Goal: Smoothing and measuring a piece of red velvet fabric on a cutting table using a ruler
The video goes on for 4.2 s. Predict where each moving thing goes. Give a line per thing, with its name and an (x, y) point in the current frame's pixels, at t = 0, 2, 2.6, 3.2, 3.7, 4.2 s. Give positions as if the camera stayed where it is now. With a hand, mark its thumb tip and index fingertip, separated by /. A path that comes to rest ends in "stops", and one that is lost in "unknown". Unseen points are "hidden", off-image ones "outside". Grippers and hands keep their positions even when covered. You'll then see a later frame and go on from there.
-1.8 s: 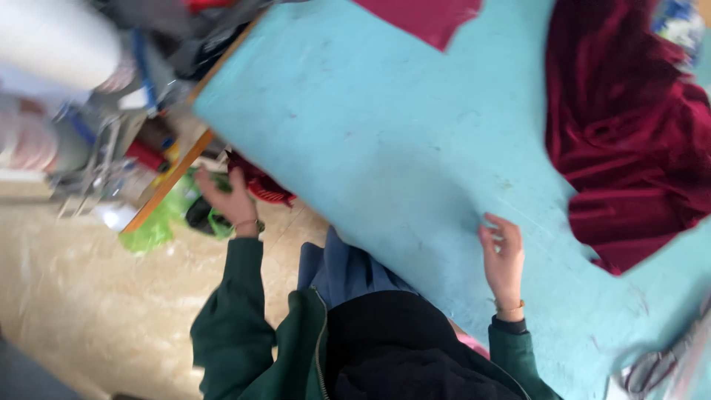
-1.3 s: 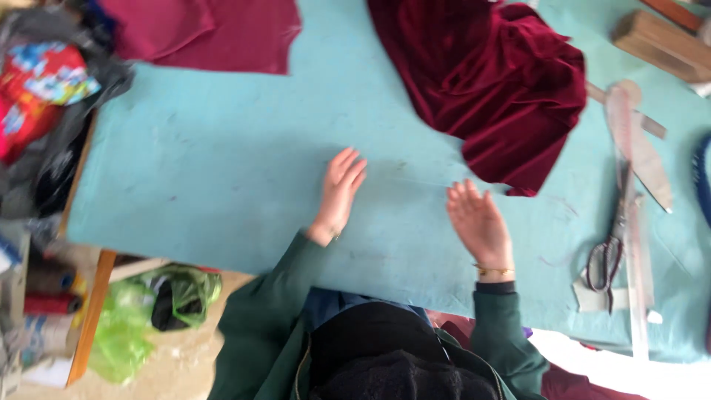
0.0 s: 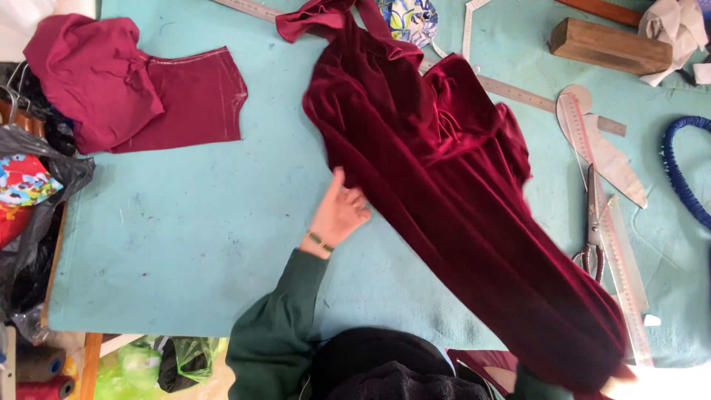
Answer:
large red velvet fabric: (455, 189) (395, 168) (358, 166) (351, 136) (359, 114) (337, 149)
white measuring tape: (467, 39) (467, 39) (467, 39) (467, 39) (484, 140) hidden
left hand: (341, 171)/(349, 193) (110, 195)/(147, 177) (323, 301)/(300, 258) (274, 193)/(312, 172) (306, 201)/(366, 174) (505, 321)/(477, 306)
right hand: (575, 301)/(551, 289) (692, 343)/(703, 314) (510, 299)/(508, 314) (443, 222)/(449, 200) (502, 147)/(494, 142) (682, 178)/(685, 159)

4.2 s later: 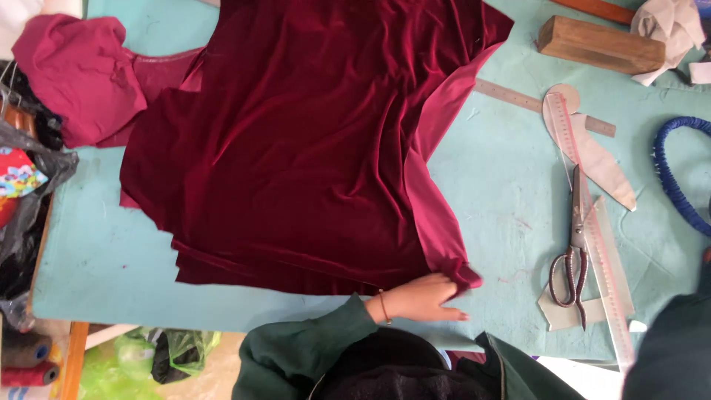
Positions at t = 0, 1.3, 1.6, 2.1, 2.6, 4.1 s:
large red velvet fabric: (311, 144) (327, 184) (328, 188) (339, 229) (351, 249) (338, 165)
left hand: (468, 319)/(444, 304) (182, 263)/(184, 260) (175, 262)/(174, 264) (187, 327)/(187, 328) (180, 352)/(183, 356) (178, 207)/(183, 194)
right hand: (666, 179)/(670, 159) (520, 324)/(525, 321) (512, 325)/(523, 319) (532, 379)/(516, 383) outside (568, 167)/(570, 159)

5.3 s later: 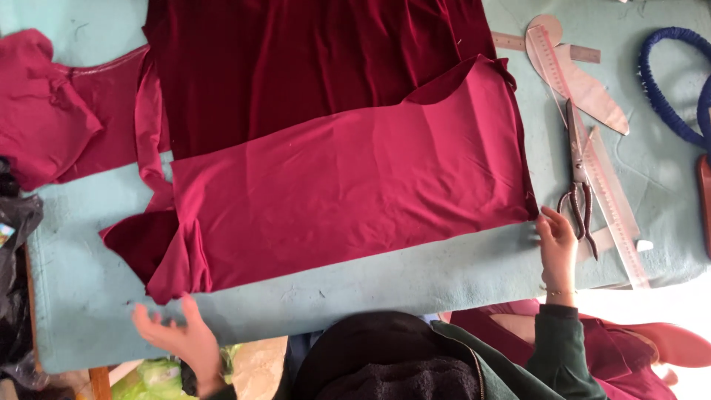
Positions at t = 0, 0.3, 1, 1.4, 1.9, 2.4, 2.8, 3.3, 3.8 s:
large red velvet fabric: (333, 128) (337, 135) (330, 135) (323, 139) (327, 134) (328, 134) (339, 129) (326, 85) (337, 120)
left hand: (186, 299)/(140, 305) (158, 271)/(146, 275) (167, 276)/(148, 271) (79, 251)/(86, 260) (144, 280)/(117, 257) (74, 257)/(84, 271) (125, 287)/(135, 277) outside (28, 195)/(19, 178)
right hand: (540, 220)/(543, 208) (515, 207)/(535, 201) (560, 193)/(560, 198) (566, 190)/(562, 201) (537, 204)/(547, 194) (562, 190)/(561, 193) (543, 208)/(545, 205) unknown

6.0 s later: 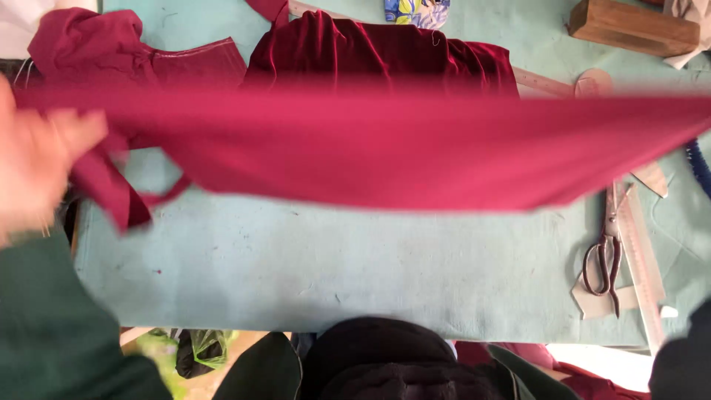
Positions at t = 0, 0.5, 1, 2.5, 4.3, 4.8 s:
large red velvet fabric: hidden hidden (360, 151) (376, 190) (375, 186) (377, 171)

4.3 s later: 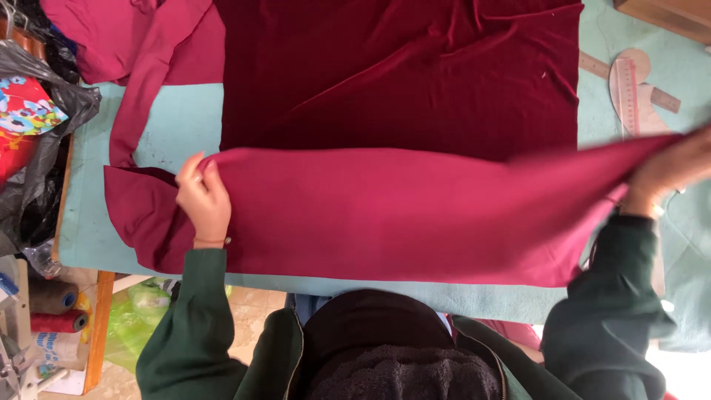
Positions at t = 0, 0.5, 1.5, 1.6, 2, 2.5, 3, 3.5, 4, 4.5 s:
large red velvet fabric: (394, 150) (398, 138) (397, 130) (394, 136) (386, 181) (388, 166) (388, 163) (387, 166) (394, 178) (398, 167)
left hand: (208, 165)/(200, 155) (233, 153)/(220, 132) (236, 149)/(219, 139) (222, 159)/(207, 147) (196, 273)/(188, 255) (312, 155)/(309, 130) (196, 77)/(163, 51) (190, 87)/(172, 85) (209, 210)/(182, 191) (213, 113)/(206, 102)
right hand: outside (602, 118)/(607, 115) (568, 213)/(588, 196) (593, 231)/(608, 213) (615, 350)/(607, 324) (542, 195)/(560, 176) (541, 216)/(564, 202) (544, 222)/(553, 220) (565, 233)/(576, 240) (574, 187)/(586, 178)

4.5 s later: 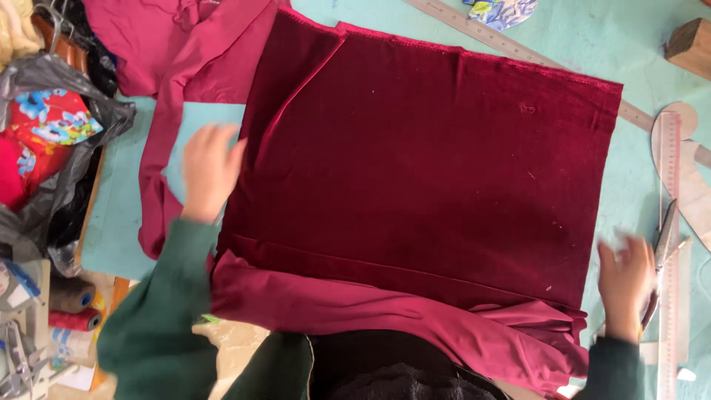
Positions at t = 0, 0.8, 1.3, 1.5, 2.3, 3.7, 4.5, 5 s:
large red velvet fabric: (417, 200) (417, 200) (420, 191) (419, 190) (402, 213) (393, 227) (401, 233) (428, 185)
left hand: (241, 141)/(236, 130) (269, 53)/(267, 31) (287, 16)/(281, 15) outside/(273, 4) (212, 85)/(205, 90) (262, 308)/(260, 300) (270, 129)/(265, 129) (283, 3)/outside
right hand: (602, 244)/(617, 236) (583, 118)/(600, 97) (590, 90)/(592, 86) (601, 85)/(602, 82) (655, 172)/(654, 173) (542, 361)/(545, 369) (588, 199)/(600, 189) outside

